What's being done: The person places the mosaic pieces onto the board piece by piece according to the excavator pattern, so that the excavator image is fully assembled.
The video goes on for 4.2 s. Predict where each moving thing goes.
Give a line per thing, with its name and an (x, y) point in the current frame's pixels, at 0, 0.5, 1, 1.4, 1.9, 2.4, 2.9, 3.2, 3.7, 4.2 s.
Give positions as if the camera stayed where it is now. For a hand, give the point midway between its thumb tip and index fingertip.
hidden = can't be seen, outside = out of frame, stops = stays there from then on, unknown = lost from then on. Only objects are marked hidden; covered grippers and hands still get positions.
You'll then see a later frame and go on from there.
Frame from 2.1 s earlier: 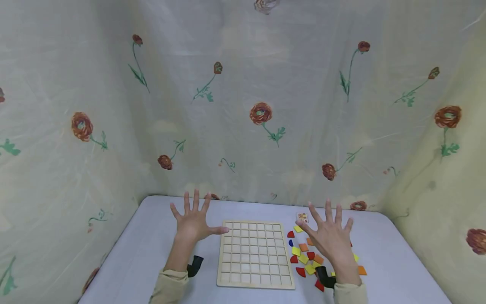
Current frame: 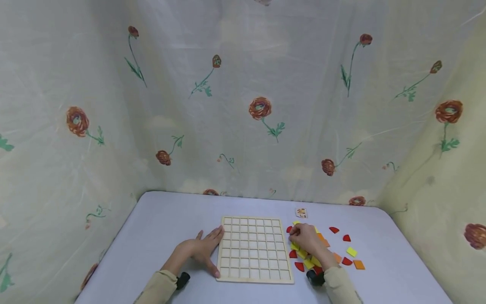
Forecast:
blue semicircle tile: hidden (294, 238) (295, 236) (293, 236) (280, 236) (278, 237) stops
right hand: (291, 231) (294, 230) (295, 231) (291, 232) (280, 232) (280, 232) (277, 231) (281, 230) (297, 240) (294, 240)

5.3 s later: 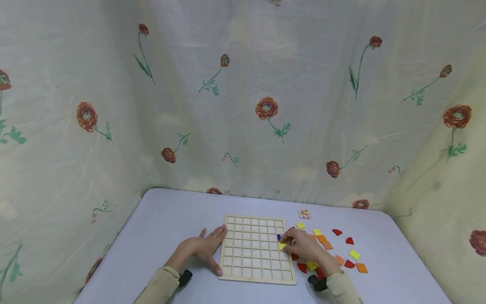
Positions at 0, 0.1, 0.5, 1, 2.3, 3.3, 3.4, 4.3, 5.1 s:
orange square tile: (314, 238) (314, 238) (313, 238) (312, 238) (275, 238) stops
orange square tile: (322, 239) (322, 239) (322, 239) (322, 239) (322, 239) (322, 239) (322, 239) (319, 236) (312, 239)
right hand: (283, 240) (283, 240) (288, 235) (312, 234) (279, 232) (280, 231) (280, 231) (314, 231) (311, 234)

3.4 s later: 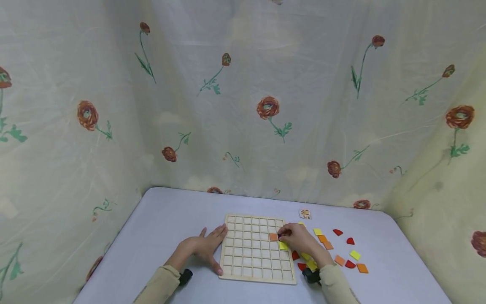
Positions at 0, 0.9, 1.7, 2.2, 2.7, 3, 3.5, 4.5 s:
orange square tile: (323, 238) (320, 237) (312, 239) (281, 247) (275, 247) stops
right hand: (281, 231) (315, 231) (311, 234) (282, 241) (277, 241) (277, 239) (276, 239) (325, 241)

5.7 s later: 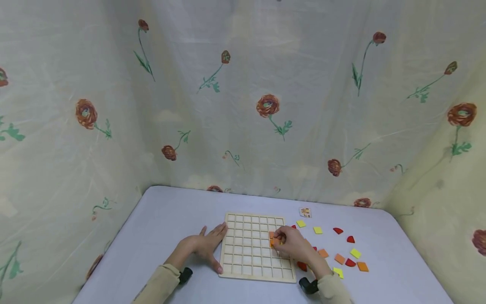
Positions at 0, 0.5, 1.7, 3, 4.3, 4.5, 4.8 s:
orange square tile: (305, 243) (305, 243) (304, 243) (257, 244) stops
right hand: (277, 235) (267, 237) (303, 237) (259, 237) (260, 236) (261, 235) (277, 234)

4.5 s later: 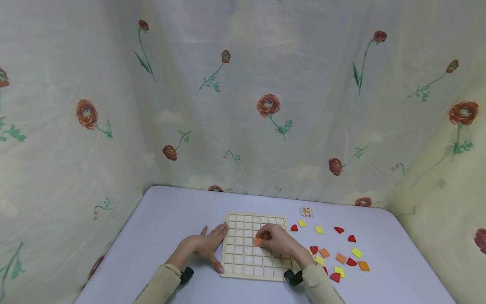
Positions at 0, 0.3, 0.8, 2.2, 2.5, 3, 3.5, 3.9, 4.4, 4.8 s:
orange square tile: (324, 253) (324, 253) (322, 253) (265, 235) (258, 233) stops
red quarter-circle tile: (294, 228) (294, 228) (294, 228) (294, 228) (294, 228) (294, 228) (294, 228) (294, 228) (294, 230) (283, 228)
right hand: (262, 235) (278, 233) (319, 244) (267, 228) (260, 227) (259, 228) (284, 219) (296, 223) (296, 225) (285, 223)

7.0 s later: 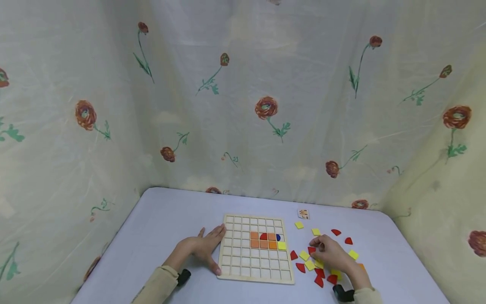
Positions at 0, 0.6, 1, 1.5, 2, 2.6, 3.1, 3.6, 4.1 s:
red quarter-circle tile: (311, 250) (310, 249) (309, 248) (311, 251) (312, 249) (261, 251) (255, 253) stops
right hand: (310, 243) (310, 242) (309, 243) (311, 243) (311, 243) (266, 245) (258, 246) (259, 246) (300, 225)

